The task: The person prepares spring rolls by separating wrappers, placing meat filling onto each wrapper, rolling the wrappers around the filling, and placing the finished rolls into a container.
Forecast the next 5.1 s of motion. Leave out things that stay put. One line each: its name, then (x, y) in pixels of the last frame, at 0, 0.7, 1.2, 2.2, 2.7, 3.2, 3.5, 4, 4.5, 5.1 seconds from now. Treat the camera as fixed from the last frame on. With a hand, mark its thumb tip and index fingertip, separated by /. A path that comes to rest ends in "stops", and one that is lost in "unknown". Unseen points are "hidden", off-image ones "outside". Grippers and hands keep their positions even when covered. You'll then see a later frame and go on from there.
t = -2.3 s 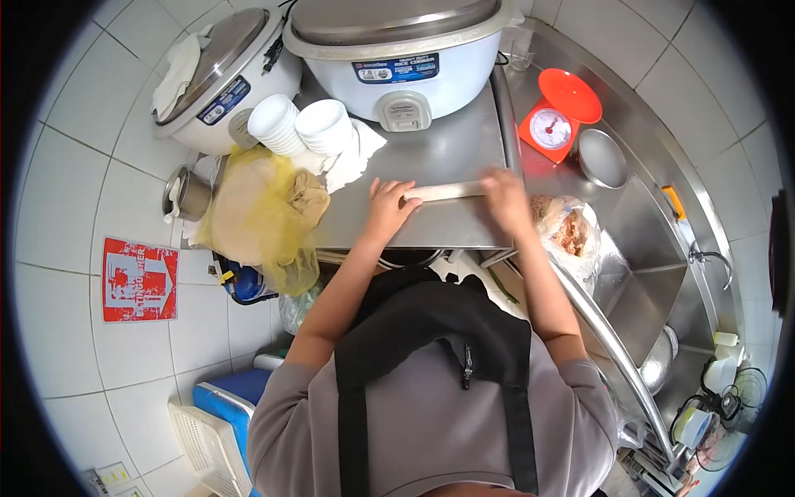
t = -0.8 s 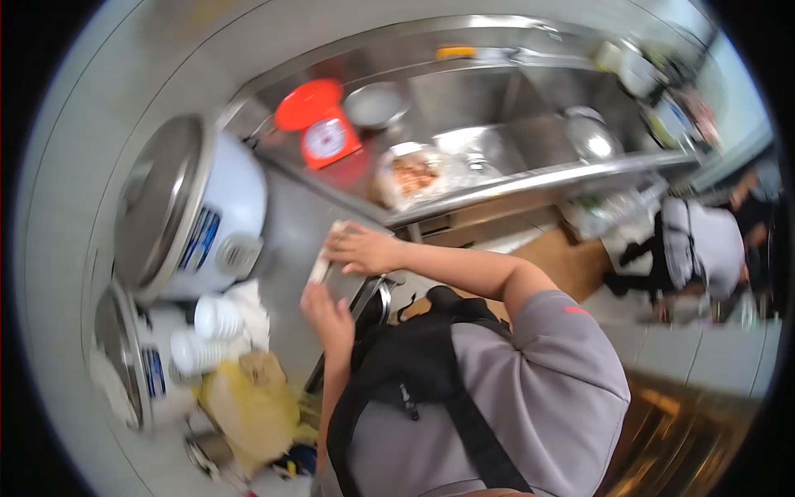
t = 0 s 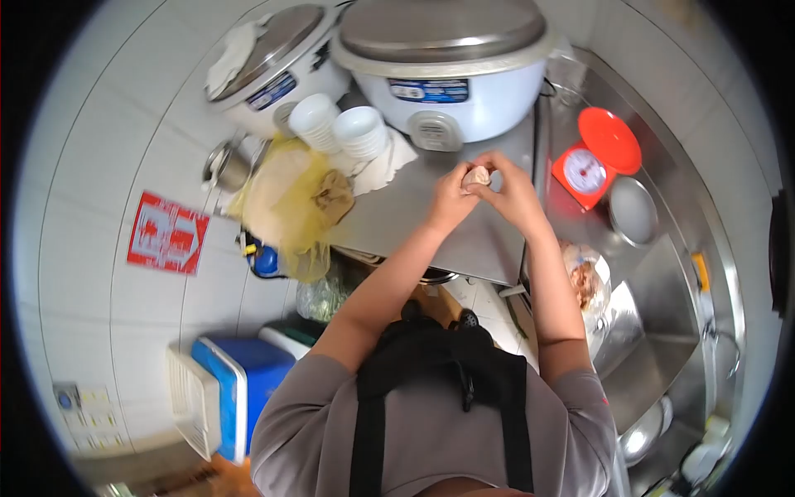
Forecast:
rolled spring roll: (477, 178) (246, 331) (173, 406) (209, 409) (198, 403) stops
left hand: (484, 188)/(479, 172) (212, 318)/(213, 315) (169, 417)/(176, 409) (208, 418)/(211, 416) (171, 391)/(169, 382) (317, 353)/(317, 347) (345, 352)/(344, 336) (318, 368)/(295, 354) (274, 245)/(271, 231) (246, 187)/(247, 193)
right hand: (474, 187)/(479, 168) (289, 341)/(278, 327) (174, 386)/(179, 382) (211, 393)/(209, 395) (185, 377)/(182, 374) (349, 337)/(332, 330) (358, 331)/(336, 317) (340, 329)/(321, 318) (310, 254)/(287, 247) (267, 212)/(269, 205)

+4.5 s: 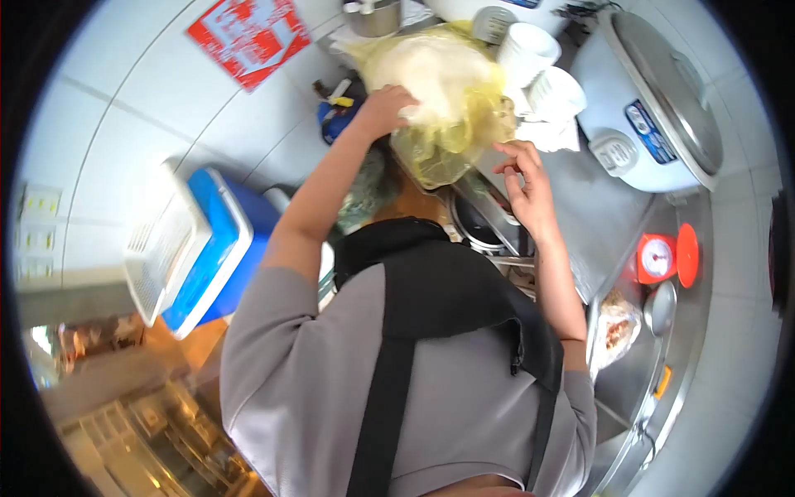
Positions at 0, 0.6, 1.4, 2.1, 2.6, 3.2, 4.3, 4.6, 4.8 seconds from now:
round white spring roll wrapper: (429, 75) (429, 76) (575, 97) (626, 237) (594, 224) (585, 233) stops
left hand: (407, 118)/(416, 103) (428, 43)/(418, 48) (593, 36)/(585, 39) (678, 242)/(681, 239) (566, 220)/(579, 213) (600, 242)/(606, 235) (615, 312)/(618, 294) (620, 305)/(624, 293) (622, 302)/(624, 292)
right hand: (510, 173)/(496, 149) (448, 86)/(448, 80) (641, 140)/(640, 137) (583, 300)/(583, 296) (597, 258)/(611, 244) (639, 335)/(644, 329) (614, 315)/(623, 310) (613, 315)/(619, 306) (620, 321)/(624, 308)

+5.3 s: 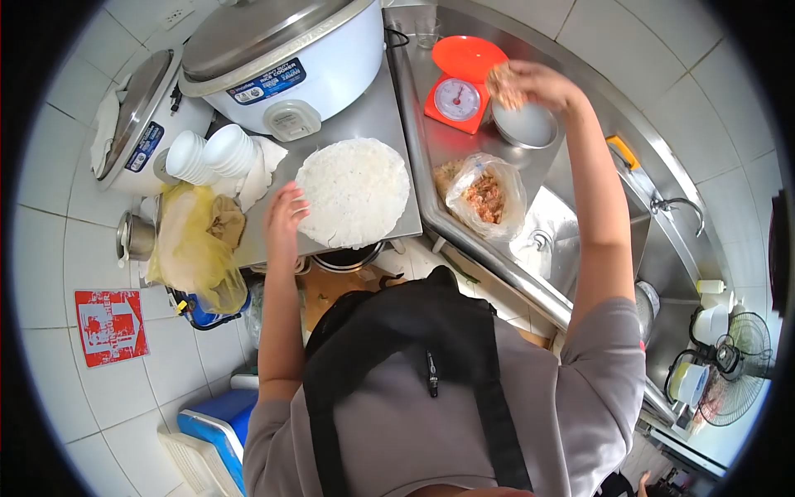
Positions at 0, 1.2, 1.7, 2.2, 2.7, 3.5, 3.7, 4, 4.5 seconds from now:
portion of meat filling: (504, 86) (466, 57) (466, 57) (466, 57) (466, 57) (466, 57) (464, 56) (461, 59) (333, 175)
small pinch of meat filling: hidden hidden hidden (505, 159) (475, 49) hidden hidden hidden hidden
left hand: (286, 195)/(293, 184) (304, 184)/(314, 174) (292, 193)/(301, 184) unknown
right hand: (501, 84)/(491, 84) (472, 210)/(468, 204) (474, 215)/(470, 210) (507, 148)/(500, 146) (469, 47)/(473, 44) (469, 40)/(471, 41) (454, 55)/(456, 46) (452, 66)/(450, 59) (350, 178)/(328, 169)

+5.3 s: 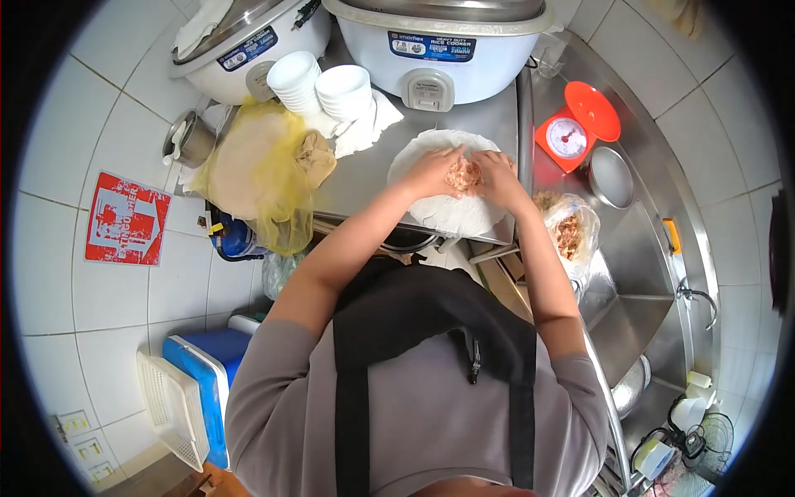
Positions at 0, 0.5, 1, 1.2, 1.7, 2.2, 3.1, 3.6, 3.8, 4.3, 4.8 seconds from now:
portion of meat filling: (463, 175) (443, 173) (427, 177) (422, 175) (440, 179) (470, 178) (469, 180) (450, 180) (438, 180) (444, 180) (462, 180)
left hand: (459, 190)/(464, 158) (438, 188)/(442, 168) (422, 187)/(427, 170) (418, 185)/(420, 171) (432, 182)/(434, 163) (464, 195)/(470, 169) (461, 192)/(462, 169) (434, 189)/(437, 170) (424, 190)/(428, 172) (426, 193)/(429, 161) (456, 188)/(455, 175)
right hand: (470, 188)/(471, 159) (451, 182)/(454, 172) (430, 185)/(434, 175) (422, 183)/(425, 174) (447, 180)/(451, 167) (477, 194)/(478, 174) (484, 188)/(483, 176) (457, 183)/(457, 174) (444, 188)/(443, 176) (465, 191)/(466, 162) (474, 186)/(478, 172)

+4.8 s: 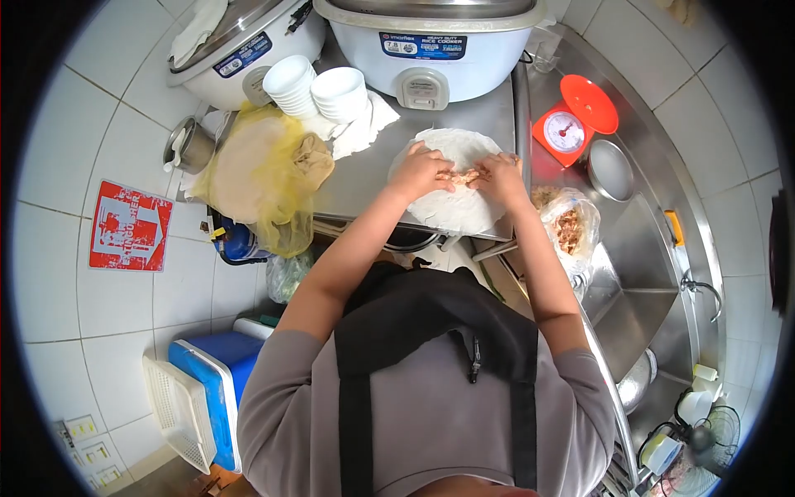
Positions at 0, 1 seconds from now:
left hand: (453, 185)/(452, 173) (472, 196)/(475, 173)
right hand: (472, 183)/(475, 169) (500, 183)/(498, 165)

